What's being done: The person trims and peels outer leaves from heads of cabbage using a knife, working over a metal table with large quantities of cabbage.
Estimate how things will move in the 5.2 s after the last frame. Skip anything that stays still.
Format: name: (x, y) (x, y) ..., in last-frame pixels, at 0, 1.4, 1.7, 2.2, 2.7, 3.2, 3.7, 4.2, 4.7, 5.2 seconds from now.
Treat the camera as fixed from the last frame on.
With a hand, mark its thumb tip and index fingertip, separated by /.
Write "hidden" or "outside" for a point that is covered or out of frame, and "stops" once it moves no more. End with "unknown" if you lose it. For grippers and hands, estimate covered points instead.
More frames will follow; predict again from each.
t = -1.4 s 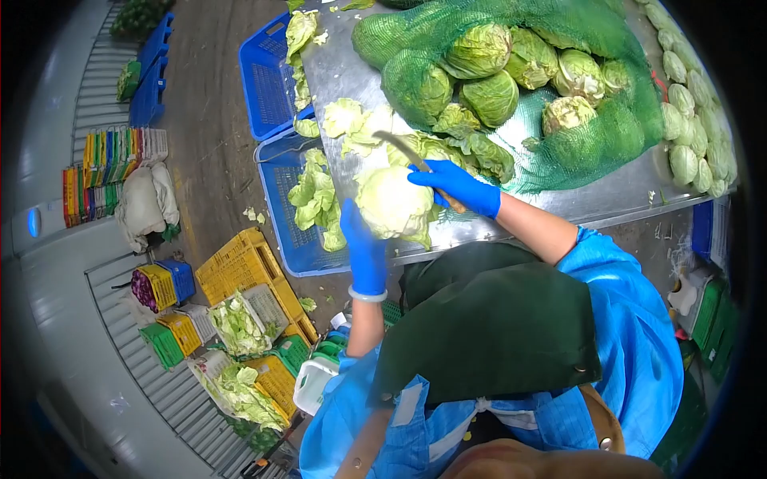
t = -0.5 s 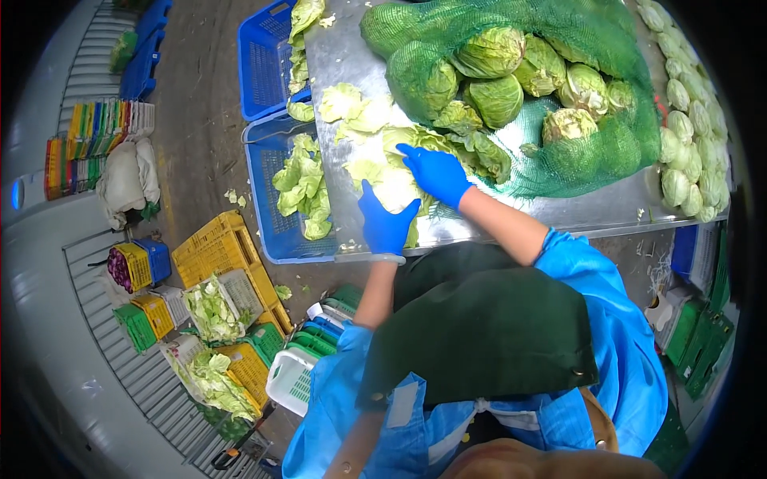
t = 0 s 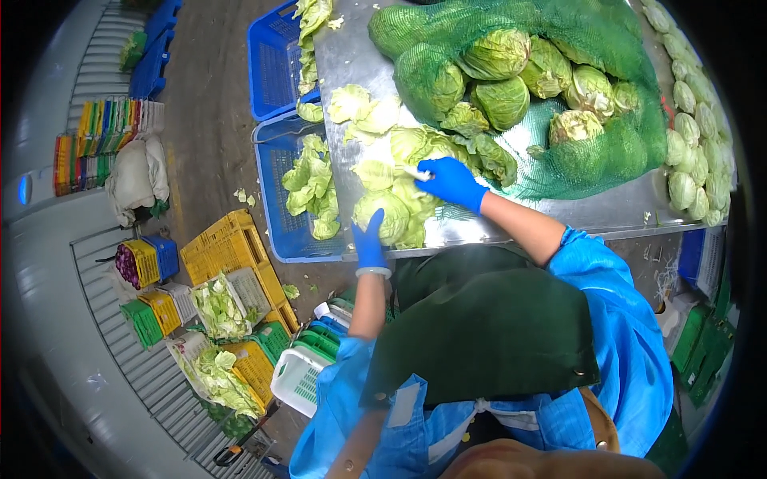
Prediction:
curved knife with wooden handle: (413, 172) (421, 148) (527, 175) (643, 233) (552, 77) (518, 86) (417, 167) (424, 189) (415, 178) (413, 171)
pale cabbage head: (381, 216) (393, 183) (504, 171) (660, 207) (671, 199) stops
cabbage head: (496, 55) (496, 55) (496, 55) (496, 55) (496, 55) (484, 76) (413, 194) (389, 183) (388, 174) (399, 171)
bunch of loose cabbage leaves: (401, 162) (401, 162) (401, 162) (408, 150) (322, 129) (312, 183) stops
left hand: (381, 213)/(362, 206) (420, 209)/(388, 170) (460, 211)/(460, 178) (451, 205)/(451, 181) (333, 157)/(329, 144) (456, 91)/(455, 81) (420, 214)/(380, 179) (408, 207)/(359, 174) (408, 187)/(359, 161) (408, 189)/(362, 158)
right hand: (419, 176)/(423, 169) (428, 195)/(415, 142) (518, 180)/(508, 159) (660, 228)/(654, 214) (541, 93)/(544, 64) (516, 111)/(516, 76) (435, 184)/(413, 158) (445, 210)/(438, 195) (427, 189)/(423, 181) (435, 192)/(432, 184)

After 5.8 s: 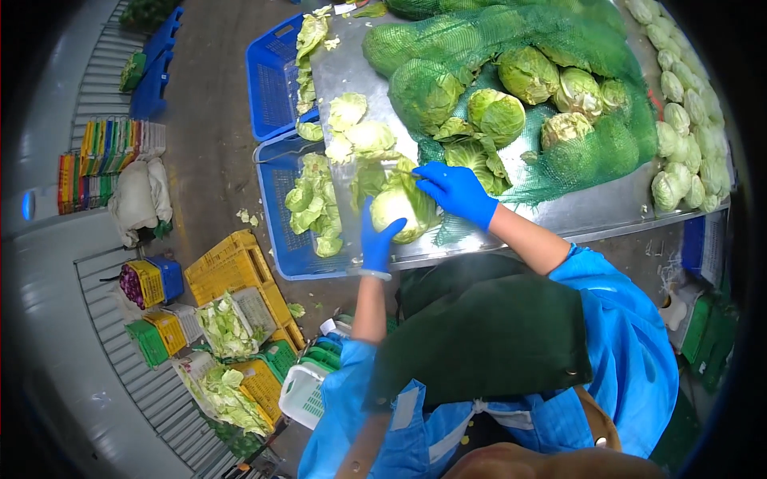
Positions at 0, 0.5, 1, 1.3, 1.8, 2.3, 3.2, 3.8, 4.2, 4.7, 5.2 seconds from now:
curved knife with wooden handle: (410, 174) (406, 175) (411, 171) (414, 169) (425, 173) (413, 175) (399, 193) (412, 151) (409, 183) stops
cabbage head: (397, 212) (400, 219) (403, 226) (408, 212) (404, 218) (395, 219) (395, 206) (395, 234) (406, 238) (385, 238) (390, 229)
left hand: (400, 219)/(370, 199) (405, 231)/(372, 209) (409, 233)/(371, 209) (420, 214)/(380, 198) (405, 225)/(376, 216) (395, 225)/(368, 214) (418, 209)/(366, 195) (410, 258)/(367, 223) (415, 264)/(384, 221) (380, 241)/(359, 218) (380, 231)/(362, 210)
right hand: (421, 190)/(413, 178) (413, 183)/(412, 169) (415, 218)/(407, 202) (421, 190)/(414, 174) (422, 189)/(419, 170) (417, 183)/(417, 167) (431, 204)/(403, 183) (424, 176)/(421, 153) (408, 197)/(410, 182) (412, 197)/(414, 185) (401, 222)/(388, 199)

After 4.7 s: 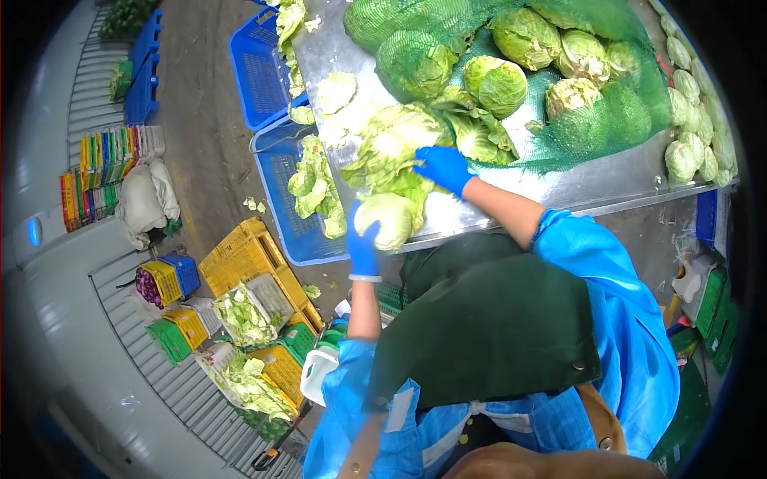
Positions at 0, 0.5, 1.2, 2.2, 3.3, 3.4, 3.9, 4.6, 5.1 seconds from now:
curved knife with wooden handle: (411, 163) (410, 164) (409, 167) (409, 158) (441, 112) (425, 129) (433, 115) (417, 130) (405, 141)
cabbage head: (385, 222) (387, 214) (392, 206) (400, 170) (382, 209) (379, 206) (376, 207) (394, 194) (361, 204)
left hand: (381, 224)/(358, 201) (380, 214)/(359, 193) (392, 204)/(391, 188) (423, 181)/(375, 156) (368, 205)/(369, 196) (360, 204)/(375, 195) (361, 207)/(362, 188) (419, 206)/(367, 183) (368, 224)/(327, 194)
right hand: (411, 175)/(413, 161) (400, 204)/(384, 181) (415, 177)/(410, 165) (435, 170)/(419, 151) (438, 131)/(442, 114) (432, 145)/(428, 109) (436, 137)/(433, 116) (436, 169)/(436, 156) (405, 177)/(405, 158)

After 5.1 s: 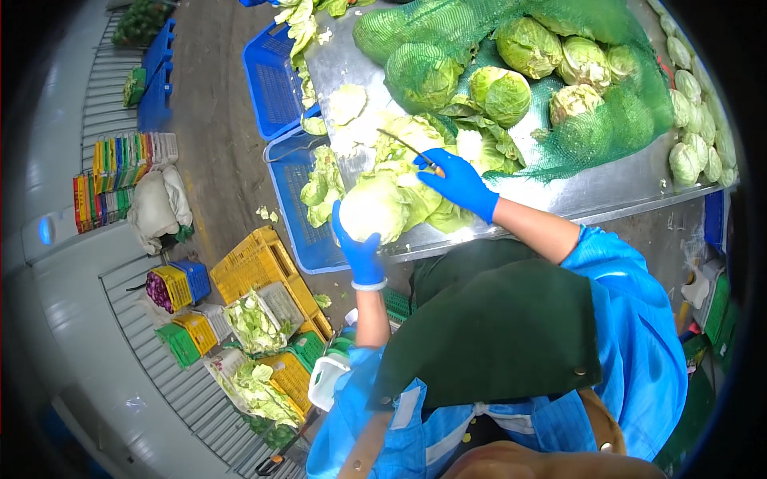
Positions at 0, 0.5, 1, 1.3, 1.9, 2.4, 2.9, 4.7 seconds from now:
curved knife with wooden handle: (413, 152) (458, 101) (416, 148) (460, 144) (469, 150) (454, 172) (421, 182) (449, 170)
cabbage head: (372, 213) (379, 204) (397, 190) (404, 190) (442, 183) (426, 190) (414, 183) (383, 192)
left hand: (378, 233)/(339, 203) (366, 222)/(352, 187) (411, 211)/(387, 179) (366, 194)/(386, 166) (403, 205)/(392, 166) (447, 220)/(382, 176) (440, 193)/(386, 175) (378, 215)/(363, 182)
right hand: (413, 186)/(414, 168) (455, 133)/(459, 120) (420, 191)/(409, 166) (444, 177)/(440, 167) (466, 175)/(445, 147) (454, 170)/(452, 181) (457, 192)/(431, 173) (424, 187)/(419, 147)

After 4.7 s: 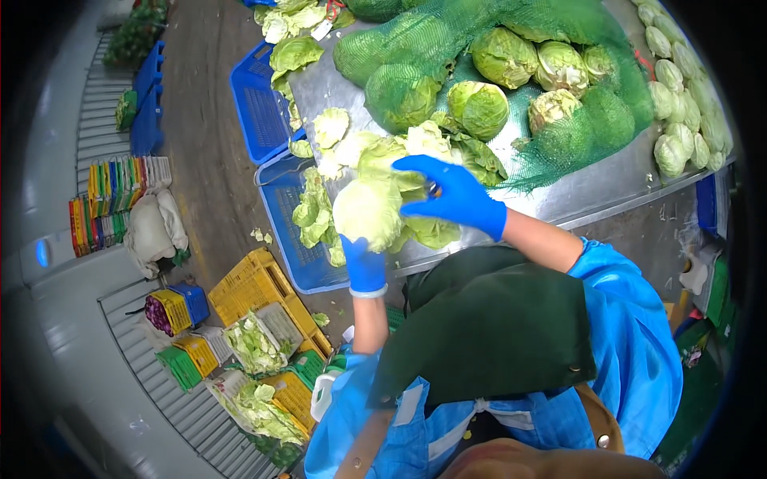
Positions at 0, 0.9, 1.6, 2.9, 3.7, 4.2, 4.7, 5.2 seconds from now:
curved knife with wooden handle: (431, 188) (478, 142) (684, 172) (477, 93) (463, 162) (415, 209) (414, 193) (432, 184)
cabbage head: (368, 213) (435, 171) (690, 142) stops
cabbage head: (477, 110) (477, 110) (477, 110) (478, 111) (417, 191) (395, 213) (399, 205) (375, 218)
bunch of loose cabbage leaves: (401, 177) (401, 177) (385, 178) (295, 196) (319, 210) stops
left hand: (366, 235)/(350, 203) (419, 190)/(435, 170) (466, 213)/(464, 194) (326, 204)/(318, 188) (433, 225)/(379, 168) (415, 223)/(365, 202) (417, 214)/(369, 191) (373, 225)/(340, 209)
right hand: (407, 205)/(401, 167) (473, 169)/(455, 149) (695, 158)/(686, 151) (492, 112)/(480, 86) (451, 195)/(436, 176) (439, 223)/(428, 209) (431, 207)/(428, 201) (444, 201)/(443, 192)

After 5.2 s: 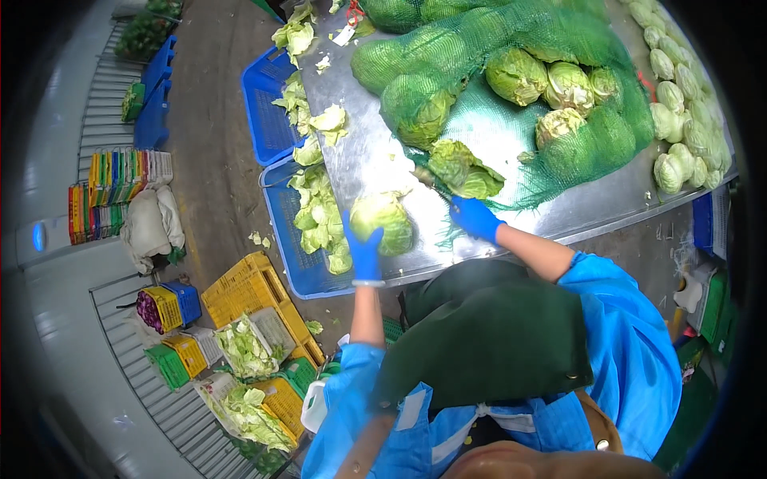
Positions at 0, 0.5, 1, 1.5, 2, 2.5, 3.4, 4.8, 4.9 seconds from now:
curved knife with wooden handle: (440, 195) (416, 201) (425, 159) (402, 171) (396, 199) (390, 198) (399, 207) (414, 176) (388, 196)
cabbage head: (382, 224) (419, 230) (445, 206) (406, 220) (406, 225) (398, 214) (386, 225) (411, 237) (415, 236)
left hand: (381, 230)/(349, 213) (419, 233)/(392, 213) (448, 212)/(421, 201) (392, 240)/(381, 235) (388, 247)/(361, 227) (414, 232)/(365, 214) (395, 241)/(351, 223) (422, 266)/(383, 219) (423, 260)/(386, 215)
right hand: (450, 211)/(449, 204) (429, 221)/(426, 199) (444, 169)/(442, 161) (419, 185)/(413, 155) (408, 228)/(406, 201) (395, 209)/(390, 194) (402, 213)/(393, 197) (408, 188)/(404, 161) (404, 221)/(395, 195)

